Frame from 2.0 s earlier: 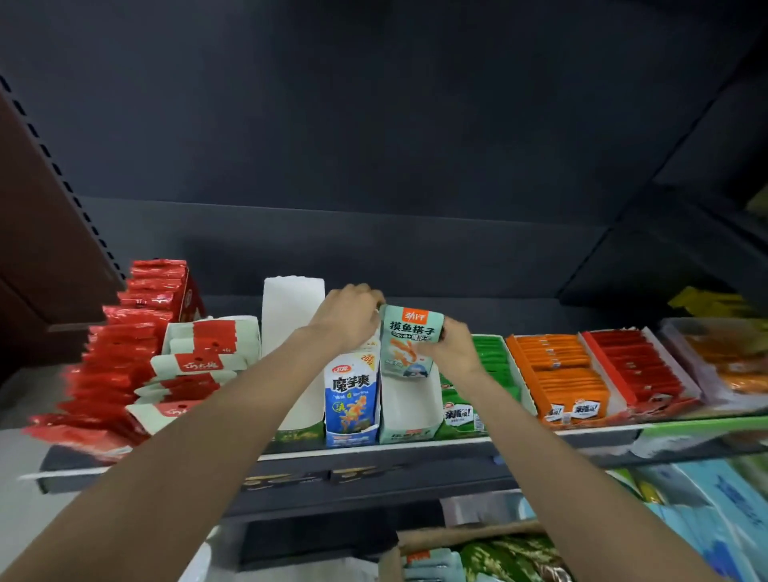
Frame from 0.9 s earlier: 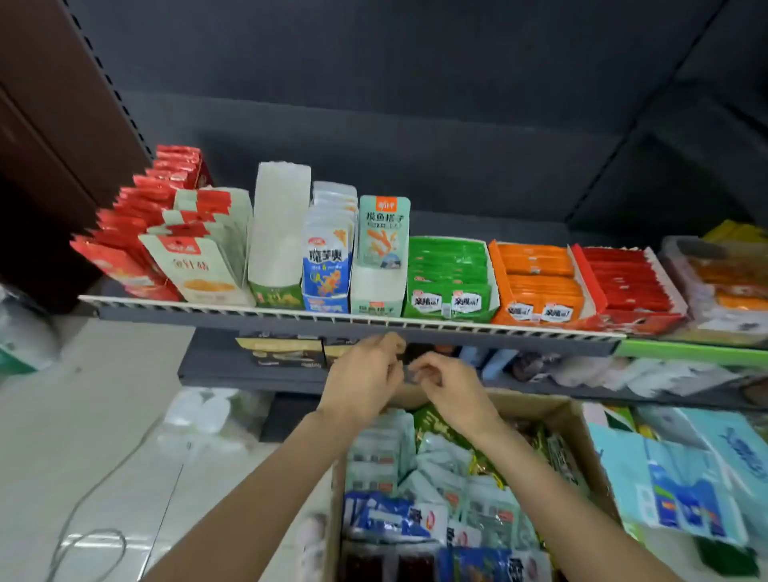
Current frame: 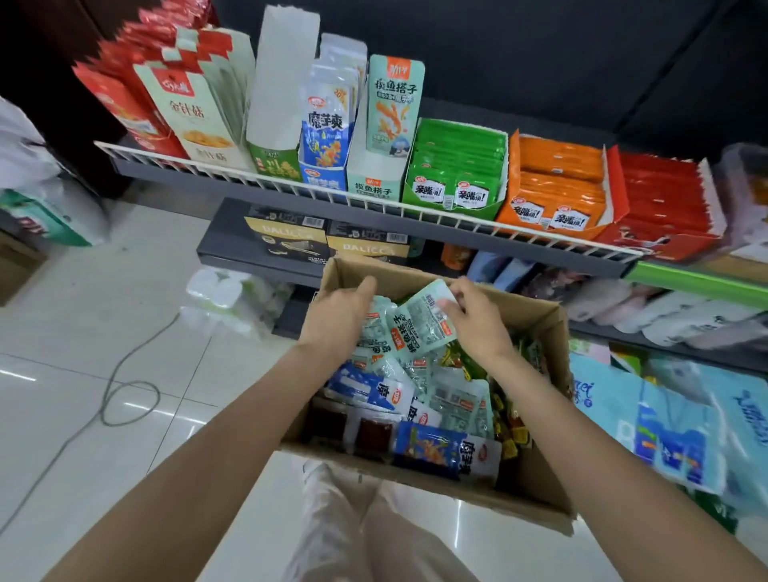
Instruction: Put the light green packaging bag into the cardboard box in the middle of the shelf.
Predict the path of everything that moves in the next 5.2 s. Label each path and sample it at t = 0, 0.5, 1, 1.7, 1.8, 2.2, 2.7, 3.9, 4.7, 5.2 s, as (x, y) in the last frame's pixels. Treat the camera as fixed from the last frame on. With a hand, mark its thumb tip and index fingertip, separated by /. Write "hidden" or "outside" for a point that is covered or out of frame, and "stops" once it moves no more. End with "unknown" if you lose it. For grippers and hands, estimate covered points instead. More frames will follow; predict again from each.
light green snack packets: (420, 320) (408, 228) (386, 138) (406, 73) (407, 66) (418, 86) (395, 95) (390, 111) stops
left hand: (354, 301)/(364, 289) (326, 202)/(335, 208) (338, 155)/(339, 144) (344, 75)/(360, 49) (341, 81)/(362, 58) (360, 50)/(377, 25) (373, 17)/(371, 26) (378, 221)/(379, 215) (387, 366)/(388, 349) (415, 298)/(408, 302)
right hand: (439, 295)/(447, 304) (469, 225)/(469, 212) (407, 176)/(412, 149) (366, 121)/(389, 96) (360, 69)/(393, 90) (409, 69)/(407, 67) (391, 73)/(397, 58) (395, 236)/(388, 229) (428, 342)/(426, 344) (453, 291)/(441, 292)

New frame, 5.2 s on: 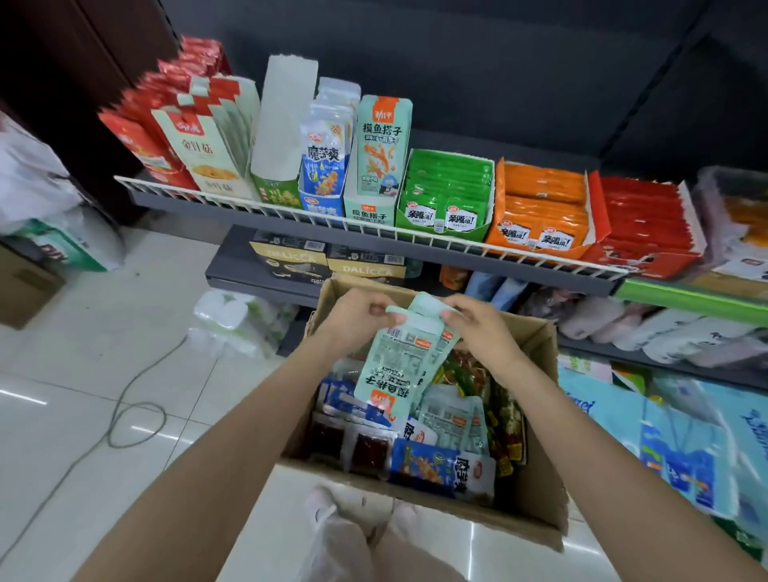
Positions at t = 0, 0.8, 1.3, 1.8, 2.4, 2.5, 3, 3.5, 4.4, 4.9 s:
light green snack packets: (404, 358) (366, 160) (376, 119) (380, 138) (382, 147) stops
light green snack packets: hidden hidden hidden hidden hidden hidden (409, 369) (409, 369) (412, 316) (361, 186)
left hand: (405, 315)/(398, 319) (334, 143)/(337, 147) (349, 37)/(354, 83) (370, 94)/(369, 90) (369, 132)/(372, 122) (370, 163)/(373, 151) (377, 374)/(372, 332) (374, 411)/(361, 350) (388, 341)/(375, 334) (336, 169)/(336, 170)
right hand: (441, 308)/(430, 309) (384, 150)/(396, 127) (384, 119)/(383, 114) (383, 129)/(391, 113) (400, 143)/(390, 130) (398, 179)/(384, 166) (420, 375)/(423, 340) (424, 383)/(431, 351) (439, 286)/(433, 291) (357, 242)/(353, 147)

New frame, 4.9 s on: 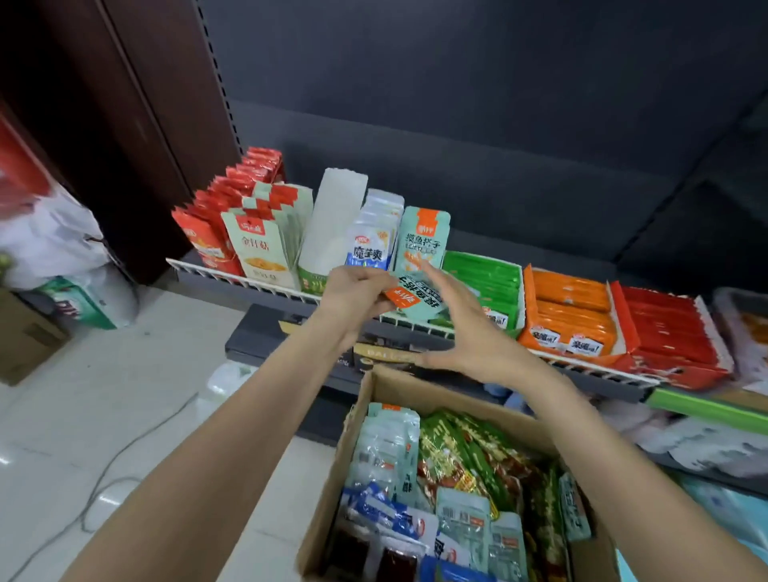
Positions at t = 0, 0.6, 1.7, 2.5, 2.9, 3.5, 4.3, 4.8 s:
light green snack packets: (415, 296) (419, 226) (423, 268) (418, 245) (418, 245) (418, 245) (418, 245) hidden
light green snack packets: (470, 532) (470, 532) (470, 532) (470, 532) (471, 528) (495, 417) (414, 240) (424, 237)
left hand: (395, 281)/(395, 283) (404, 185)/(397, 185) (398, 221)/(414, 203) (417, 477)/(410, 442) (416, 523)/(400, 474) (473, 431)/(456, 439) (383, 208)/(403, 230) (404, 210)/(406, 214)
right hand: (413, 352)/(414, 266) (412, 219)/(415, 210) (429, 249)/(439, 231) (466, 501)/(465, 465) (487, 513)/(497, 493) (521, 403)/(513, 392) (424, 255)/(417, 229) (426, 247)/(428, 232)

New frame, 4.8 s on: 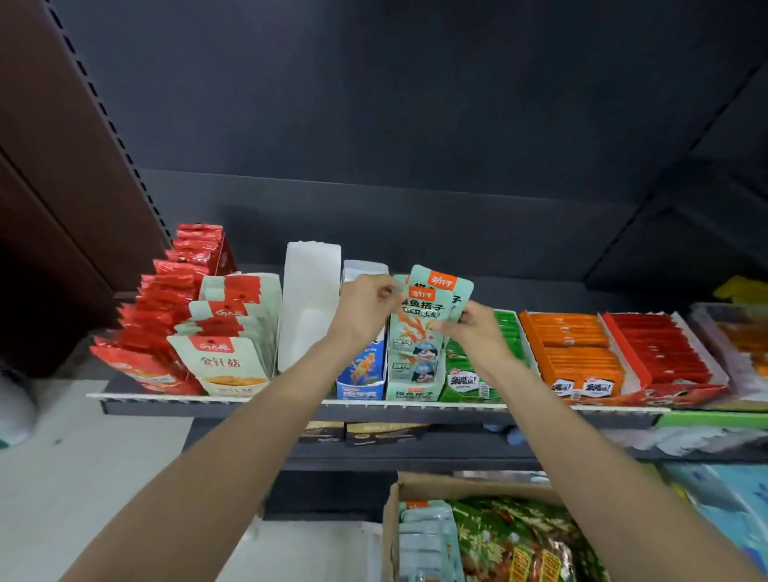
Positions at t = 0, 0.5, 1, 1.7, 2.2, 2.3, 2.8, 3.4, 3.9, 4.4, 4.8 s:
light green snack packets: (427, 316) (414, 348) (410, 333) (410, 333) (410, 333) (410, 333) (410, 333) (410, 333) (410, 333) hidden hidden
light green snack packets: hidden hidden hidden (433, 567) (426, 568) (427, 571) (443, 556) (470, 563) (479, 517) (419, 332) (422, 322)
left hand: (403, 293)/(405, 295) (401, 313)/(399, 302) (445, 370)/(443, 355) outside outside outside outside (435, 558)/(439, 532) (450, 451)/(445, 451) (405, 342)/(399, 330) (415, 321)/(412, 311)
right hand: (432, 327)/(431, 310) (424, 326)/(425, 314) (467, 361)/(457, 347) outside/(437, 537) (445, 573)/(443, 572) (446, 573)/(440, 581) (466, 541)/(464, 536) (491, 536)/(485, 543) (491, 505)/(478, 494) (456, 345)/(448, 351) (437, 333)/(439, 322)

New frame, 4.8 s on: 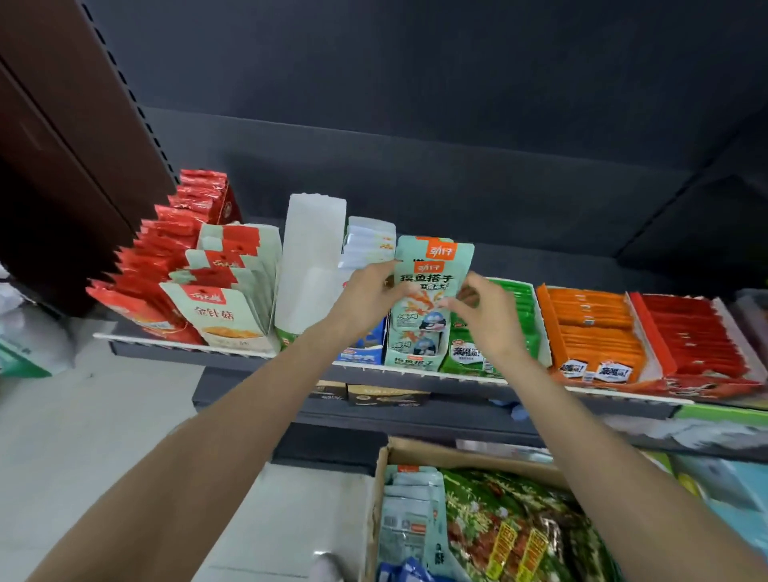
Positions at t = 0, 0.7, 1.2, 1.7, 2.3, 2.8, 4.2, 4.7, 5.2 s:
light green snack packets: (426, 288) (417, 313) (417, 313) (417, 313) (417, 313) (417, 313) hidden hidden hidden
light green snack packets: (407, 523) (407, 523) (412, 523) (418, 524) (457, 485) (456, 406) (424, 330) stops
left hand: (417, 285)/(416, 274) (399, 295)/(414, 263) (458, 488)/(457, 464) (408, 556)/(397, 509) (413, 533)/(446, 465) (446, 406)/(438, 367) (396, 330)/(408, 294) (399, 363)/(411, 301) (417, 426)/(424, 403)
right hand: (440, 300)/(445, 289) (442, 307)/(444, 292) (470, 505)/(455, 493) (414, 519)/(422, 513) (499, 441)/(493, 454) (466, 417)/(457, 379) (443, 326)/(451, 308) (430, 365)/(440, 317) (456, 434)/(439, 421)

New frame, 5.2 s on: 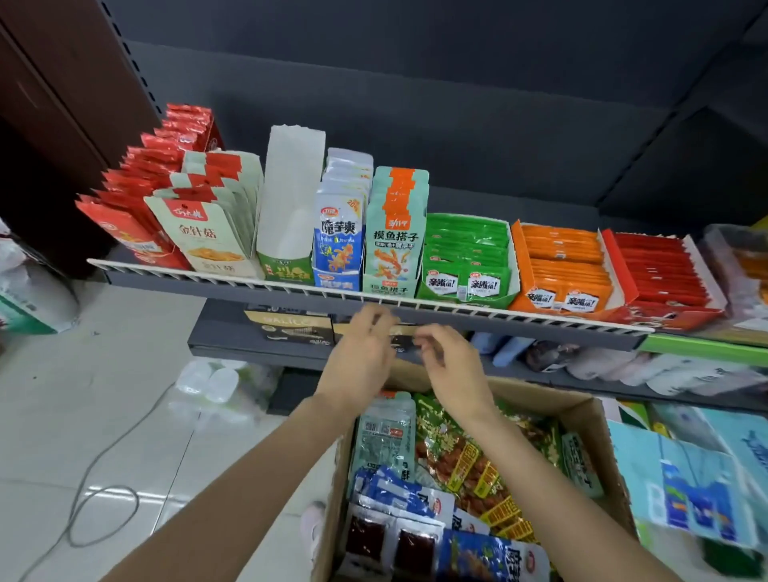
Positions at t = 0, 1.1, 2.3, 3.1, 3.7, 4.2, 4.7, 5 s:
light green snack packets: (384, 440) (438, 382) (387, 235) (393, 249) (393, 249) (393, 249) (393, 249) hidden
light green snack packets: hidden hidden (378, 428) (378, 428) (398, 416) (418, 420) (418, 310) (395, 217)
left hand: (386, 337)/(394, 318) (394, 415)/(426, 369) (375, 202)/(375, 193) (381, 255)/(386, 229) (393, 418)/(388, 384) (397, 398)/(390, 370) (409, 274)/(409, 275) (383, 185)/(385, 194)
right hand: (423, 346)/(407, 335) (464, 341)/(459, 346) (411, 249)/(411, 257) (415, 254)/(422, 247) (401, 420)/(398, 400) (434, 392)/(424, 386) (433, 303)/(432, 300) (405, 240)/(408, 217)

